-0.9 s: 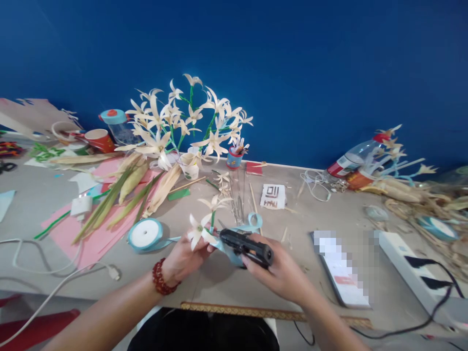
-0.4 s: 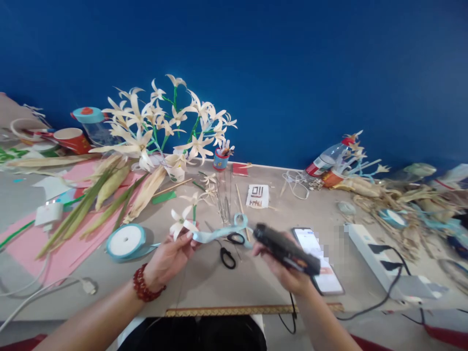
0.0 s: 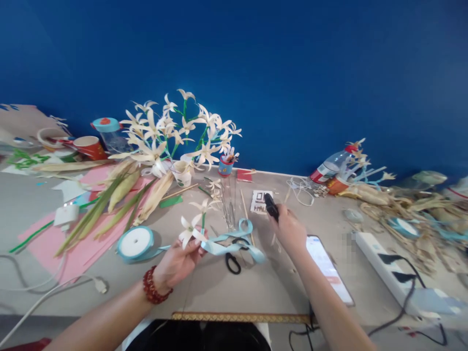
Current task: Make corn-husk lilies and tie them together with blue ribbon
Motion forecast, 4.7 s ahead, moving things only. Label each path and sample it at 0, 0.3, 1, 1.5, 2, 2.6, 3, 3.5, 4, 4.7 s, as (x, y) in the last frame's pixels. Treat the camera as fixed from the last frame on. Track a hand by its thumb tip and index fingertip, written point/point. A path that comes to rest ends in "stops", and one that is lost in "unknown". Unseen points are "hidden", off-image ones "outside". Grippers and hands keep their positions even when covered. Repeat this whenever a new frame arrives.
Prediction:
black hot glue gun: (272, 208) (262, 215) stops
light blue ribbon: (224, 244) (221, 243) (211, 244) (206, 243) (204, 240) (204, 241) (204, 241) (204, 239) (206, 237) (208, 232)
right hand: (271, 214)/(275, 209) (268, 222)/(271, 215) (207, 241)/(210, 247) (207, 239)/(209, 245) (207, 236)/(209, 241) (204, 236)/(210, 237) (205, 237)/(206, 233) (206, 238)/(209, 236) (208, 235)/(211, 235) (212, 233)/(212, 234)

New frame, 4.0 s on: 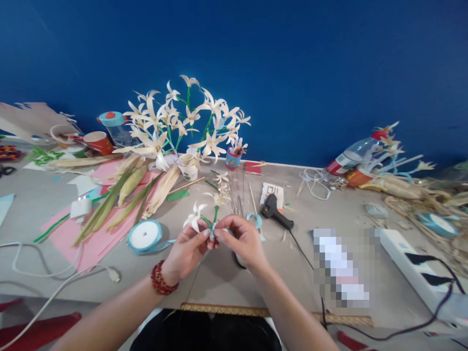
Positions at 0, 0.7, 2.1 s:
corn-husk lily sprig with green stems: (209, 218) (211, 215) (232, 209)
light blue ribbon: (213, 233) (215, 228) (237, 232)
left hand: (210, 231)/(208, 228) (215, 232)/(212, 231) (235, 233)/(231, 232)
right hand: (215, 231)/(218, 231) (219, 229)/(220, 230) (241, 230)/(242, 234)

